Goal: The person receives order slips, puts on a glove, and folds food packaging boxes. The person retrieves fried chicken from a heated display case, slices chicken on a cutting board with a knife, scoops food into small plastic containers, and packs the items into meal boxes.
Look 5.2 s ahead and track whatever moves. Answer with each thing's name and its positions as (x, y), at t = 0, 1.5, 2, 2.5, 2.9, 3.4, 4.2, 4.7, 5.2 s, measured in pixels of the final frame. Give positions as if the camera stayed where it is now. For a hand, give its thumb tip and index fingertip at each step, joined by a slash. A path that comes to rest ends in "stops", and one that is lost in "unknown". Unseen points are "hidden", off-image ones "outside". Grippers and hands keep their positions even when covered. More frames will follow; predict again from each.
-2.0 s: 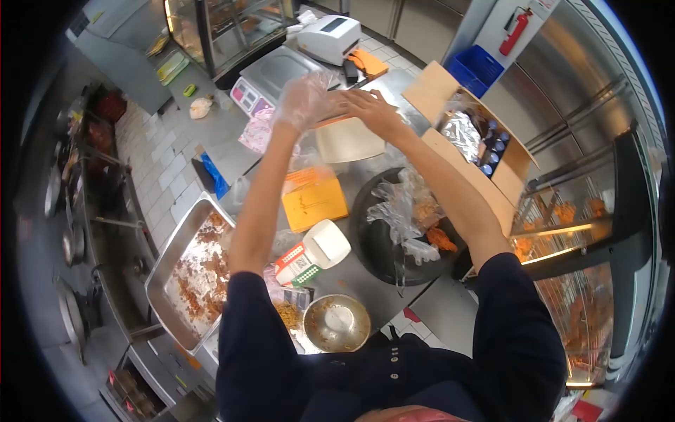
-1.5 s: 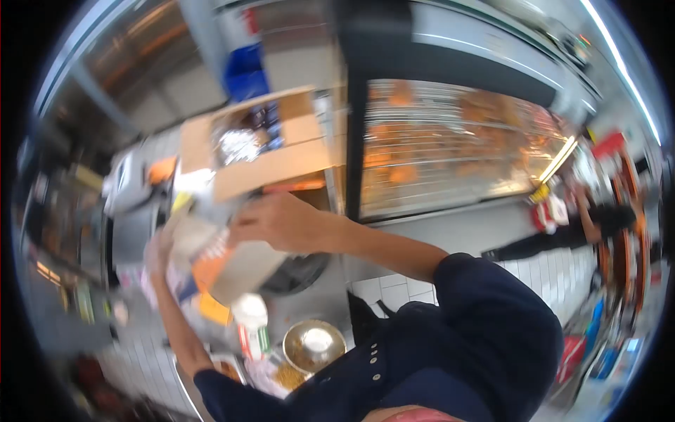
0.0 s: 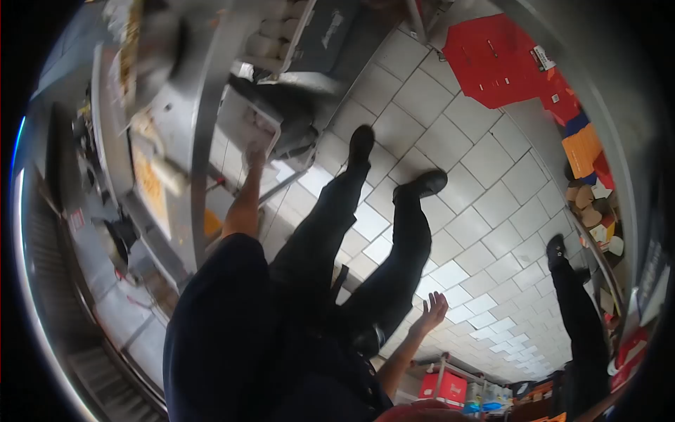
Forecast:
fried chicken piece: hidden hidden hidden hidden hidden hidden (116, 193) (123, 189) (132, 182)
white-handled knife: (147, 150) (147, 150) hidden hidden hidden hidden (150, 152) (155, 176) (158, 177)

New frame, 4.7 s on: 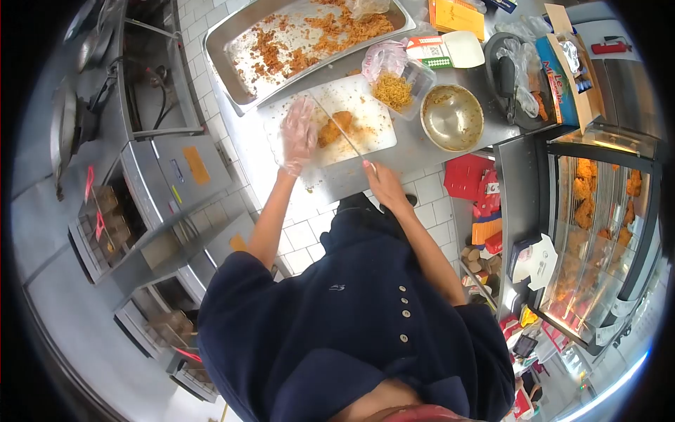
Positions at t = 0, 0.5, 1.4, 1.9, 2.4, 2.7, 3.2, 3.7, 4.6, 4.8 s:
blue and orange meal box with white interior: (533, 262) (533, 262) (533, 262) (533, 262) (533, 262) (533, 262) (533, 262) (533, 262) (524, 262) (524, 279)
fried chicken piece: (334, 128) (334, 126) (336, 125) (337, 121) (352, 129) (358, 132) (437, 142) (529, 275) hidden hidden
white-handled knife: (346, 138) (350, 139) (345, 150) (341, 151) (387, 123) stops
printed order slip: (611, 326) (611, 326) (611, 326) (611, 326) (611, 326) (611, 326) (611, 326) (611, 326) (533, 272) (527, 287)
left hand: (316, 125)/(309, 104) (309, 118)/(326, 100) (303, 131)/(321, 109) (305, 142)/(311, 116) (360, 130)/(360, 118) (364, 130)/(368, 119) (415, 135)/(418, 120) (530, 287)/(533, 280) (509, 241)/(516, 235) (513, 265)/(518, 256)
right hand: (365, 165)/(374, 174) (363, 158)/(371, 170) (357, 165)/(366, 177) (357, 169)/(366, 178) (411, 151)/(419, 149) (457, 215)/(458, 213) (492, 277)/(489, 274) (534, 309)/(532, 305) (526, 288)/(527, 290) (521, 297)/(523, 299)

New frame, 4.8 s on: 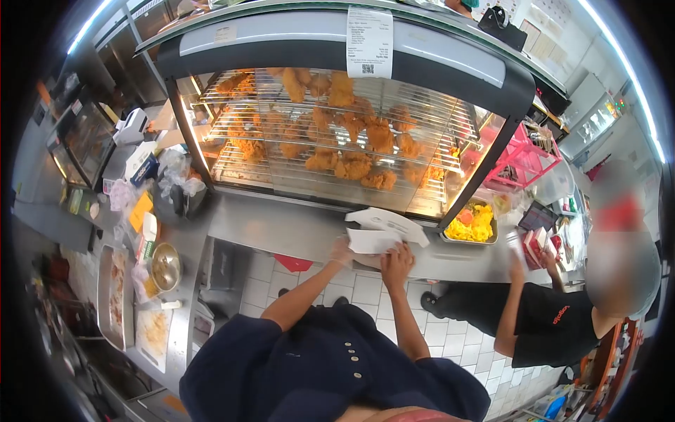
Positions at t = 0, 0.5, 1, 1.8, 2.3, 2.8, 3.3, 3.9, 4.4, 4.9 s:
blue and orange meal box with white interior: (382, 236) (443, 245) (443, 244) (438, 242) stops
printed order slip: (373, 242) (443, 254) (452, 250) (448, 252) stops
left hand: (355, 248)/(350, 236) (344, 267)/(343, 269) (258, 337)/(256, 330) (266, 323)/(265, 317) (383, 364)/(384, 360) (365, 357)/(362, 354) (330, 344)/(331, 344) (412, 302)/(413, 300) (415, 292)/(418, 289) (415, 291)/(415, 288)
right hand: (382, 256)/(388, 252) (442, 266)/(448, 258) (440, 265)/(447, 267) (294, 355)/(292, 347) (383, 402)/(381, 399) (387, 399)/(384, 397) (423, 360)/(422, 360) (480, 260)/(482, 259) (502, 248)/(506, 250) (506, 245)/(510, 249)

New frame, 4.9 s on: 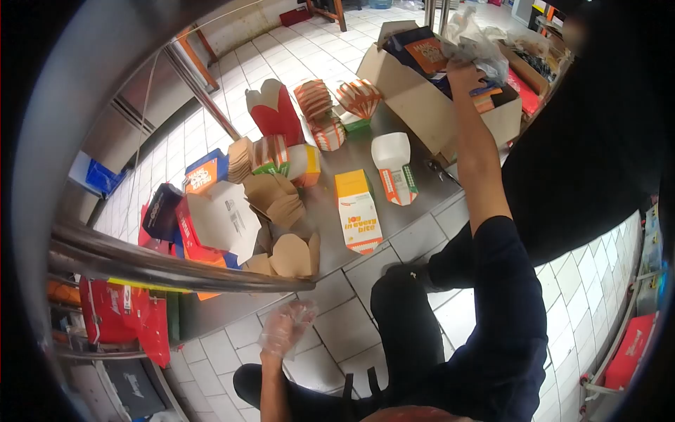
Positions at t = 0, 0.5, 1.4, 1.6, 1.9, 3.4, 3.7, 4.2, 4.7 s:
small blue printed food box: (477, 84) (439, 141) hidden hidden hidden hidden hidden hidden hidden
left hand: (310, 314)/(308, 304) (306, 345)/(309, 335) unknown
right hand: (448, 59)/(465, 63) (471, 101)/(476, 93) unknown

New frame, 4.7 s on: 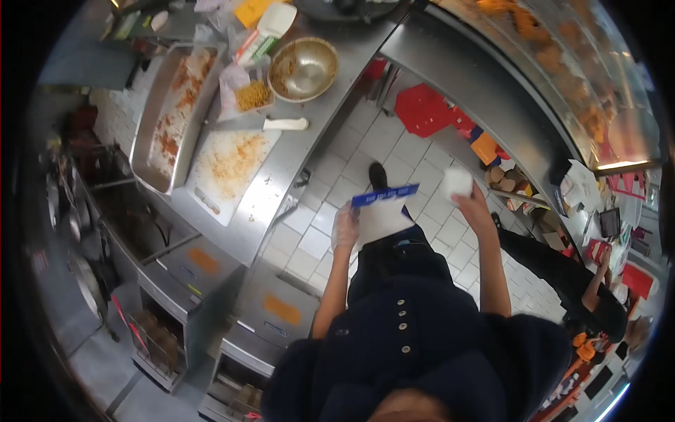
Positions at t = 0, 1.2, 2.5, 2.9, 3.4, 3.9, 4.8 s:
sliding glass display door: (566, 55) (566, 55) (544, 24) (532, 2) stops
small blue printed food box: (383, 212) (528, 124) (580, 105) (542, 122) (552, 120) (561, 125) (544, 122)
white paper-wrapped rice portion: (457, 184) (539, 124) (580, 108) (501, 140) (470, 139) stops
left hand: (357, 211)/(356, 203) (508, 107)/(505, 97) (503, 98)/(495, 94) (513, 123)/(505, 110) (492, 102)/(479, 93) (509, 64)/(490, 61) (533, 130)/(522, 100)
right hand: (452, 190)/(455, 172) (539, 123)/(541, 120) (585, 97)/(589, 94) (533, 142)/(540, 147) (545, 133)/(549, 138) (519, 73)/(524, 57) (548, 138)/(555, 140)

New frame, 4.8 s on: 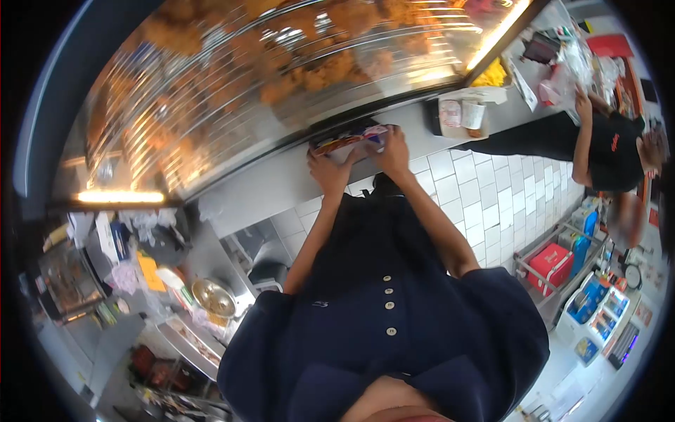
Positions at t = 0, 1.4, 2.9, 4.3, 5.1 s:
small blue printed food box: (350, 145) (415, 131) stops
left hand: (354, 153)/(316, 141) (491, 121)/(491, 114) (487, 118)/(473, 92) stops
right hand: (374, 141)/(383, 131) (487, 57)/(488, 53) (462, 58)/(463, 58) (471, 67)/(471, 67) (463, 62)/(462, 62)

